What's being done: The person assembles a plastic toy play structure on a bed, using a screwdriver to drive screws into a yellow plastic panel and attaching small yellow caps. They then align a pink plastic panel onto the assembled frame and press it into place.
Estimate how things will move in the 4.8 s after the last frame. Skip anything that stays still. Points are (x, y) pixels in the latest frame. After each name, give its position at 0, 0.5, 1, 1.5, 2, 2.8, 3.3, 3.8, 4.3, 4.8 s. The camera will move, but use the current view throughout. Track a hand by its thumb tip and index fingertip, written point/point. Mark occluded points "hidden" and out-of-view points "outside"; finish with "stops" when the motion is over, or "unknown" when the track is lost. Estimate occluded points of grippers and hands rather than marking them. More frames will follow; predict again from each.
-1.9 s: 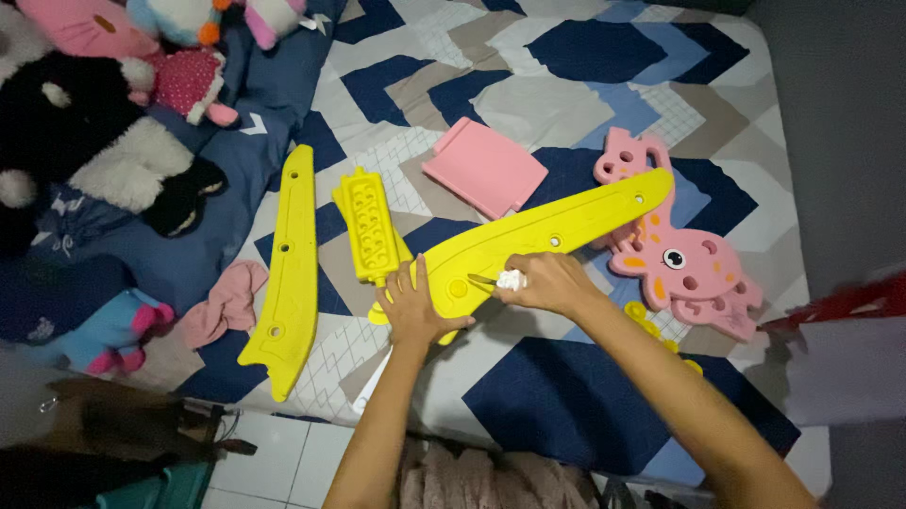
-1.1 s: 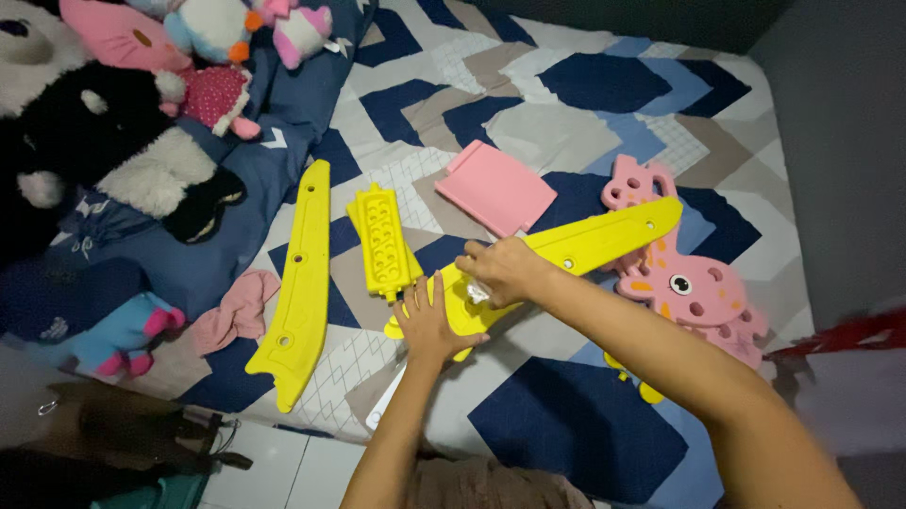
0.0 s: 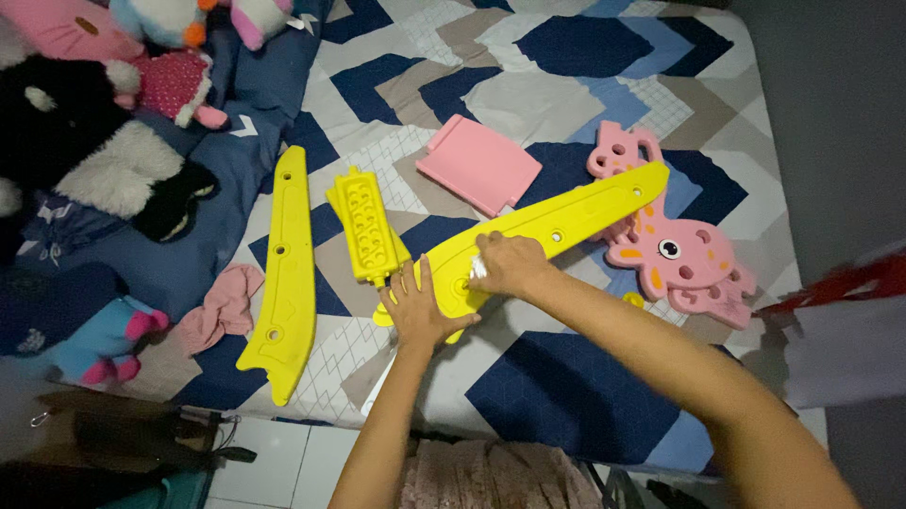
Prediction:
screwdriver with white wrapped handle: (478, 270) (485, 276) (476, 280) (481, 275) (482, 268) (481, 276) (466, 282) (475, 282) (476, 283) (470, 286)
left hand: (478, 321)/(419, 255) (475, 326)/(420, 256) (474, 326)/(420, 257) (473, 325)/(419, 256) (473, 326)/(420, 258) (474, 323)/(428, 261) (447, 295)/(443, 285) (446, 296)/(442, 291) stops
right hand: (473, 288)/(486, 248) (501, 292)/(477, 264) (503, 283)/(469, 279) (505, 286)/(478, 271) (490, 285)/(479, 260) (474, 286)/(488, 257) (466, 294)/(462, 266) (470, 289)/(478, 265) (474, 279)/(488, 258) (452, 316)/(461, 262)

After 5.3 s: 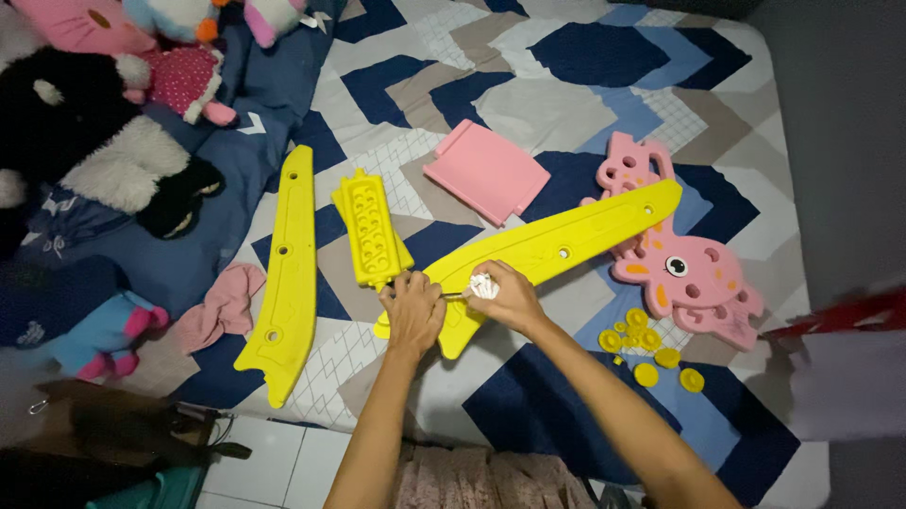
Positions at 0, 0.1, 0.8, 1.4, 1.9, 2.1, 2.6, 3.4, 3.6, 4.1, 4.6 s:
screwdriver with white wrapped handle: (480, 288) (479, 290) (494, 281) (484, 276) (485, 287) (479, 285) (484, 272) (477, 284) (475, 285) (496, 271) (489, 277)
left hand: (441, 301)/(439, 298) (441, 301)/(438, 298) (462, 326)/(423, 264) stops
right hand: (469, 298)/(476, 278) (467, 300)/(476, 279) (504, 292)/(489, 272) (482, 291)/(482, 254) (492, 302)/(478, 280) (488, 296)/(471, 285) (484, 289)/(489, 258) (500, 293)/(469, 286) (509, 289)/(470, 289) (485, 281)/(493, 251) (485, 295)/(495, 258)

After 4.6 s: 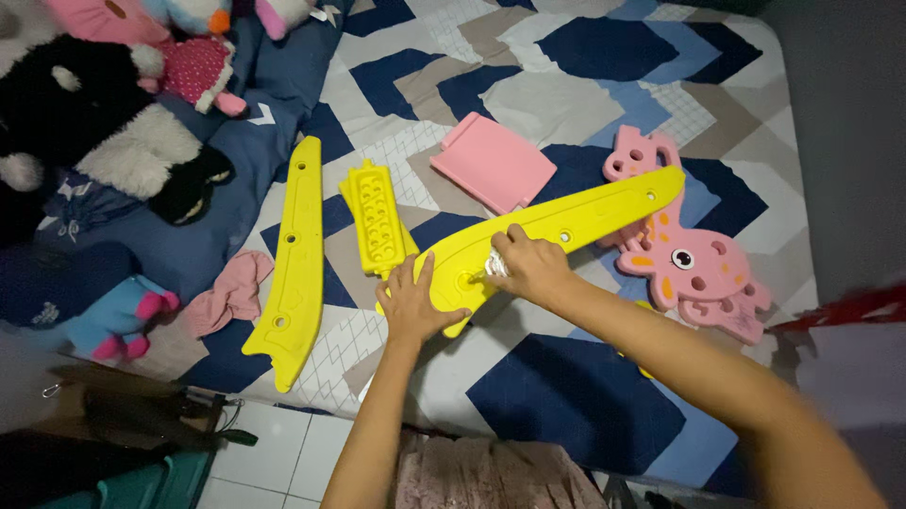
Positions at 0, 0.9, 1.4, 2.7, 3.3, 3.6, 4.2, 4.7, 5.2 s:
screwdriver with white wrapped handle: (494, 266) (491, 272) (490, 277) (493, 271) (473, 267) (497, 268) (498, 277) (486, 274) (483, 267)
right hand: (491, 284)/(501, 247) (494, 288)/(485, 262) (500, 287)/(481, 271) (493, 285)/(489, 260) (472, 280)/(484, 243) (488, 273)/(510, 251) (506, 280)/(494, 273) (500, 274)/(480, 274) (490, 282)/(479, 251)

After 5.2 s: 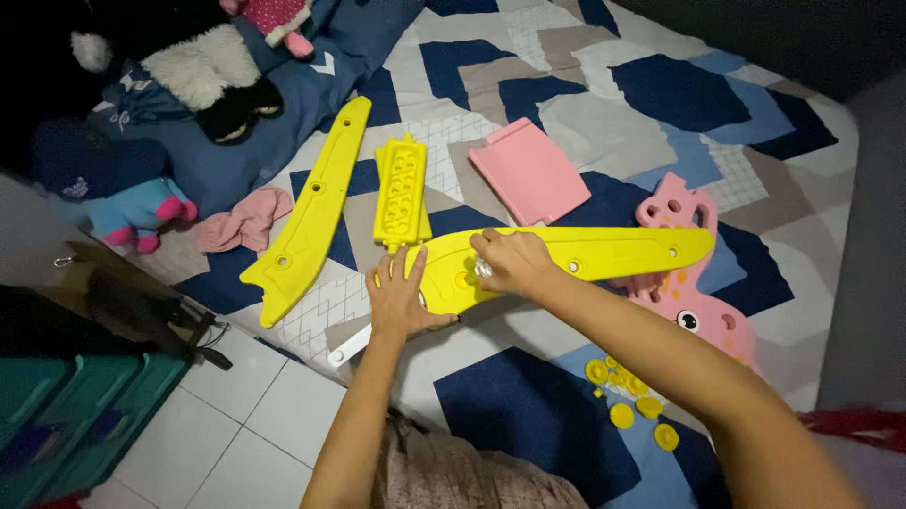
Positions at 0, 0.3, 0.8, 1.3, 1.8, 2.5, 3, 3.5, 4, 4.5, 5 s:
screwdriver with white wrapped handle: (483, 267) (489, 267) (479, 277) (488, 267) (475, 267) (537, 248) (599, 361) (553, 374) stops
round yellow plastic screw: (466, 280) (464, 279) (460, 272) (457, 268) (460, 266) (453, 264) stops
round yellow plastic screw: hidden hidden hidden hidden hidden hidden hidden hidden hidden (584, 305) (554, 255)
left hand: (455, 322)/(422, 248) (453, 323)/(422, 248) (447, 322)/(416, 246) (449, 313)/(418, 240) (450, 313)/(421, 239) (448, 317)/(418, 238) (506, 298)/(499, 225) (522, 285)/(507, 214) (506, 274)/(495, 202) (515, 281)/(505, 205) (520, 292)/(519, 219)
right hand: (485, 283)/(483, 251) (477, 281)/(492, 250) (477, 295)/(478, 267) (475, 279)/(508, 258) (474, 281)/(484, 250) (525, 258)/(550, 250) (584, 352)/(597, 360) (553, 373)/(566, 372) (580, 363)/(584, 359) (579, 309)/(581, 304) (546, 249)/(545, 246)

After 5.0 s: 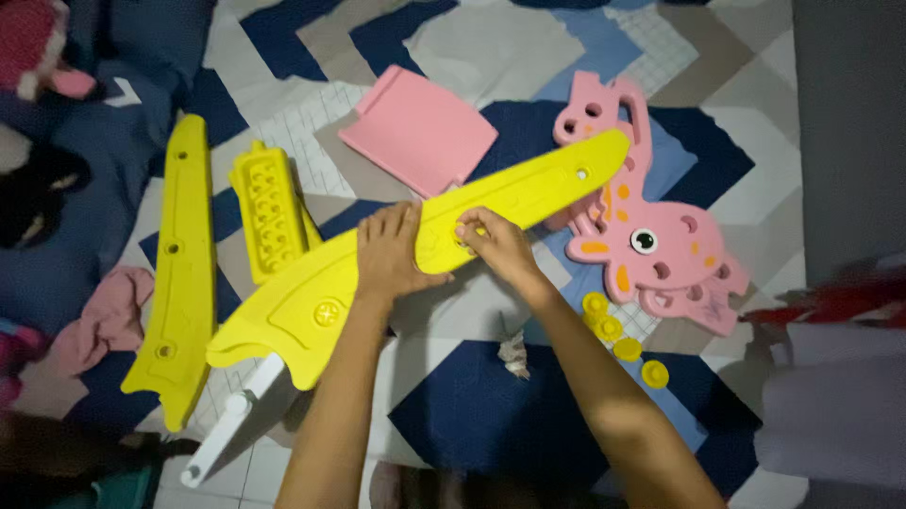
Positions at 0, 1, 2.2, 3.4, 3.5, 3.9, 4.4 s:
screwdriver with white wrapped handle: (514, 353) (514, 353) (514, 353) (514, 353) (514, 353) (510, 346) (575, 270)
left hand: (449, 282)/(415, 202) (451, 301)/(430, 216) (447, 297)/(425, 212) (436, 288)/(411, 208) (431, 286)/(408, 207) (440, 279)/(404, 207) (450, 286)/(414, 209)
right hand: (457, 227)/(457, 221) (472, 232)/(467, 231) (470, 254)/(473, 236) (506, 285)/(517, 280) (501, 315)/(518, 296) (500, 340)/(509, 307) (567, 297)/(583, 252)

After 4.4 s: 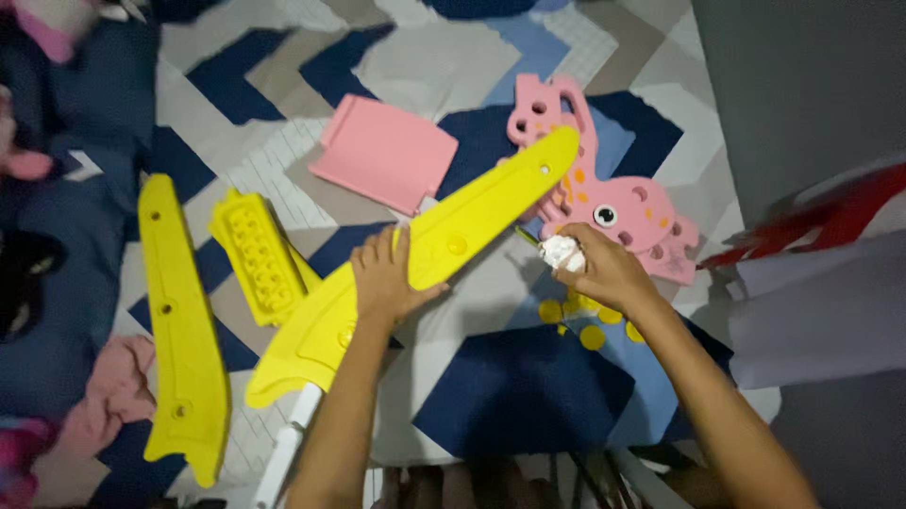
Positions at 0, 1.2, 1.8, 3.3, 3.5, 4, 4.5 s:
screwdriver with white wrapped handle: (559, 252) (492, 235) (506, 240) (489, 248) (497, 244) (479, 223) (459, 250)
round yellow plastic screw: (457, 245) (472, 255) (471, 251) (467, 249) (466, 249) (469, 254) hidden
left hand: (447, 289)/(401, 225) (455, 297)/(418, 235) (451, 297)/(415, 233) (451, 295)/(411, 235) (450, 297)/(410, 234) (454, 277)/(414, 233) (431, 259)/(427, 250)
right hand: (555, 277)/(560, 235) (483, 251)/(498, 227) (499, 253)/(508, 222) (483, 260)/(505, 232) (488, 250)/(511, 226) (471, 247)/(489, 210) (463, 266)/(474, 238)

